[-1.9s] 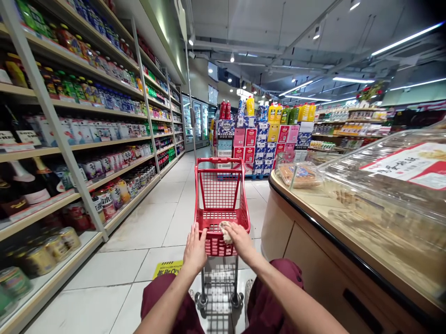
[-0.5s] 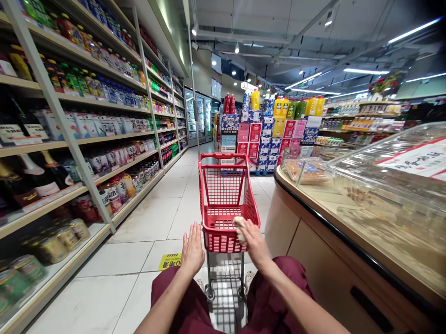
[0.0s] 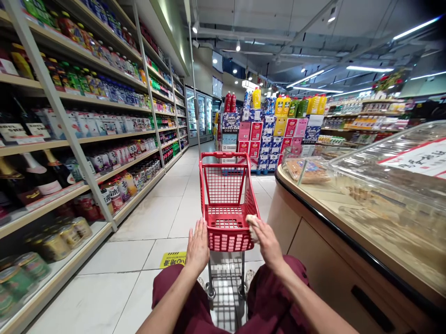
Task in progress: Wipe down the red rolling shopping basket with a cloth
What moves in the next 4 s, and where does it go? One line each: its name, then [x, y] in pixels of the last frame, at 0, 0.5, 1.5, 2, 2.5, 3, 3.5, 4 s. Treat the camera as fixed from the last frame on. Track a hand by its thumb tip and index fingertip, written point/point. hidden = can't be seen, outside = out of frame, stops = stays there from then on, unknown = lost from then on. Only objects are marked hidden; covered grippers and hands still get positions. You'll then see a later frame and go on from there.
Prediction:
small white cloth: [252, 226] [224, 236] [244, 247] [256, 234] [250, 242] [219, 228] [220, 230] [241, 226]
left hand: [201, 244]/[205, 221] [201, 244]/[204, 222] [218, 247]/[228, 226] [216, 246]/[225, 225] [209, 244]/[214, 224] [201, 244]/[209, 223] stops
right hand: [252, 233]/[245, 222] [231, 248]/[222, 240] [248, 249]/[243, 245] [262, 243]/[255, 236] [255, 247]/[247, 242] [225, 229]/[218, 222] [229, 232]/[221, 224] [240, 229]/[235, 219]

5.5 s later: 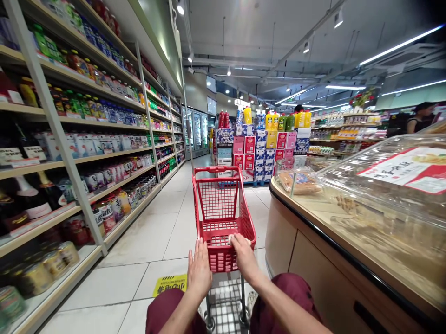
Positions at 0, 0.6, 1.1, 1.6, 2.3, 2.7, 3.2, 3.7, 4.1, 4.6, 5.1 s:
small white cloth: [232, 239] [224, 243] [240, 237] [247, 235] [234, 239] [227, 240] [249, 235] [227, 241] [237, 245] [237, 249] [224, 247]
left hand: [202, 268]/[205, 242] [202, 269]/[207, 244] [204, 268]/[207, 243] [209, 267]/[214, 243] [204, 267]/[207, 242] [204, 267]/[208, 243] [206, 268]/[212, 243] [210, 268]/[214, 245] [233, 249]/[233, 236] [228, 251]/[230, 243] [224, 251]/[228, 242]
right hand: [232, 243]/[224, 232] [235, 253]/[225, 243] [243, 247]/[236, 237] [245, 246]/[237, 236] [240, 248]/[232, 239] [233, 249]/[225, 240] [244, 247]/[237, 236] [234, 249]/[226, 239] [243, 240]/[243, 225] [247, 245]/[245, 231] [249, 248]/[245, 234]

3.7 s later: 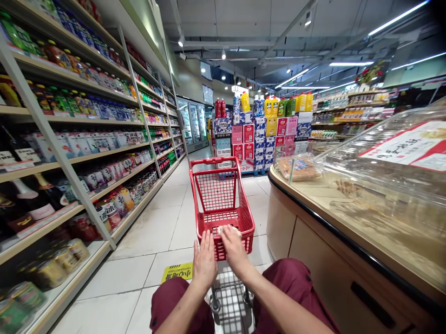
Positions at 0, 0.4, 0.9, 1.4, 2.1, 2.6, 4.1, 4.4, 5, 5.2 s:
red rolling shopping basket: [220, 213] [222, 213] [223, 214] [223, 213] [224, 214] [215, 212] [214, 226] stops
small white cloth: [224, 231] [235, 234] [234, 238] [221, 237] [223, 239] [235, 231] [207, 218] [202, 220] [192, 216] [198, 219]
left hand: [208, 257]/[212, 235] [231, 238]/[230, 226] [226, 240]/[228, 233] [221, 241]/[226, 232] [221, 240]/[224, 238] [230, 235]/[235, 228] [197, 221]/[203, 215] [192, 223]/[198, 215] [193, 220]/[194, 215] [195, 221]/[196, 215]
right hand: [232, 239]/[223, 229] [240, 229]/[240, 215] [244, 234]/[242, 220] [246, 237]/[242, 224] [250, 236]/[245, 229] [258, 231]/[251, 230] [245, 223]/[246, 215] [244, 224]/[246, 217] stops

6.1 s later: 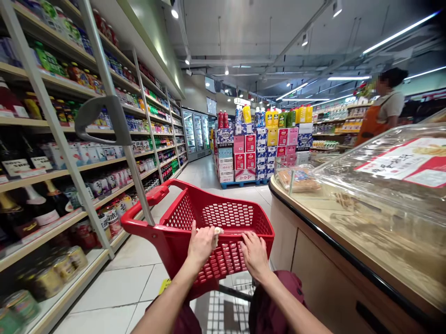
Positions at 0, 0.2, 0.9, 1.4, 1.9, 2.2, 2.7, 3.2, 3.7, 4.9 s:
small white cloth: [217, 236] [213, 231] [246, 221] [248, 229] [265, 230] [249, 230] [262, 230] [257, 228] [252, 231] [246, 226]
left hand: [214, 234]/[215, 228] [208, 235]/[207, 225] [191, 240]/[191, 224] [195, 243]/[195, 225] [197, 244]/[195, 224] unknown
right hand: [243, 242]/[242, 234] [225, 243]/[222, 230] [254, 227]/[249, 221] [256, 238]/[247, 227] [264, 240]/[257, 226] [259, 240]/[251, 226] [263, 240]/[256, 225] [268, 225]/[260, 222] [260, 237]/[254, 224] [256, 237]/[244, 225]

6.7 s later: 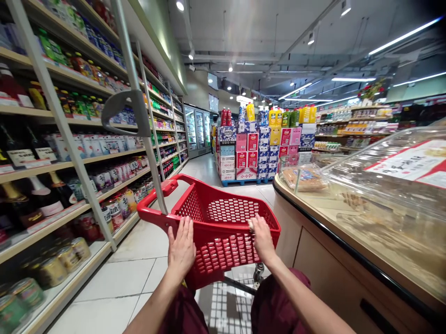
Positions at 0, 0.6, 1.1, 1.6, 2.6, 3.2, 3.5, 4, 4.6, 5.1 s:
red rolling shopping basket: [216, 232] [217, 233] [217, 233] [210, 238] [217, 230] [219, 228] [217, 221] [219, 227] stops
small white cloth: [252, 225] [200, 223] [163, 205] [151, 184] [188, 234] [225, 236] [234, 222] [257, 249] [276, 228] [277, 234]
left hand: [190, 241]/[192, 220] [155, 233]/[158, 212] [142, 236]/[150, 212] [139, 238]/[148, 213] [149, 232]/[147, 209] [200, 250]/[207, 227] [216, 251]/[222, 231] [234, 256]/[241, 237] [244, 256]/[250, 238] [240, 255]/[248, 235]
right hand: [252, 229]/[245, 217] [210, 231]/[204, 215] [167, 206]/[154, 197] [156, 202]/[144, 201] [195, 246]/[185, 240] [226, 246]/[216, 241] [239, 239]/[231, 231] [258, 254]/[250, 244] [281, 246]/[275, 232] [283, 250]/[275, 235]

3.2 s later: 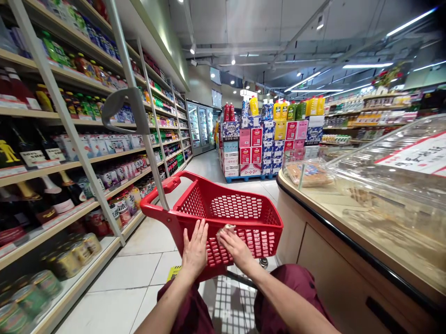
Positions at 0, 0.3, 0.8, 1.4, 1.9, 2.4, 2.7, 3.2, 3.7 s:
small white cloth: [225, 233] [234, 219] [258, 245] [277, 225] [279, 231] [256, 244] [245, 234] [227, 240] [223, 215]
left hand: [201, 247]/[207, 224] [217, 248]/[222, 228] [234, 253]/[242, 234] [244, 253]/[251, 235] [241, 251]/[249, 232] [227, 250]/[233, 229] [221, 248]/[226, 229] [207, 250]/[210, 228] [206, 235]/[212, 216]
right hand: [226, 243]/[217, 237] [239, 236]/[231, 228] [259, 250]/[250, 241] [282, 243]/[276, 229] [285, 247]/[276, 232] [258, 247]/[247, 237] [243, 242]/[233, 234] [227, 245]/[219, 237] [226, 226]/[218, 215]

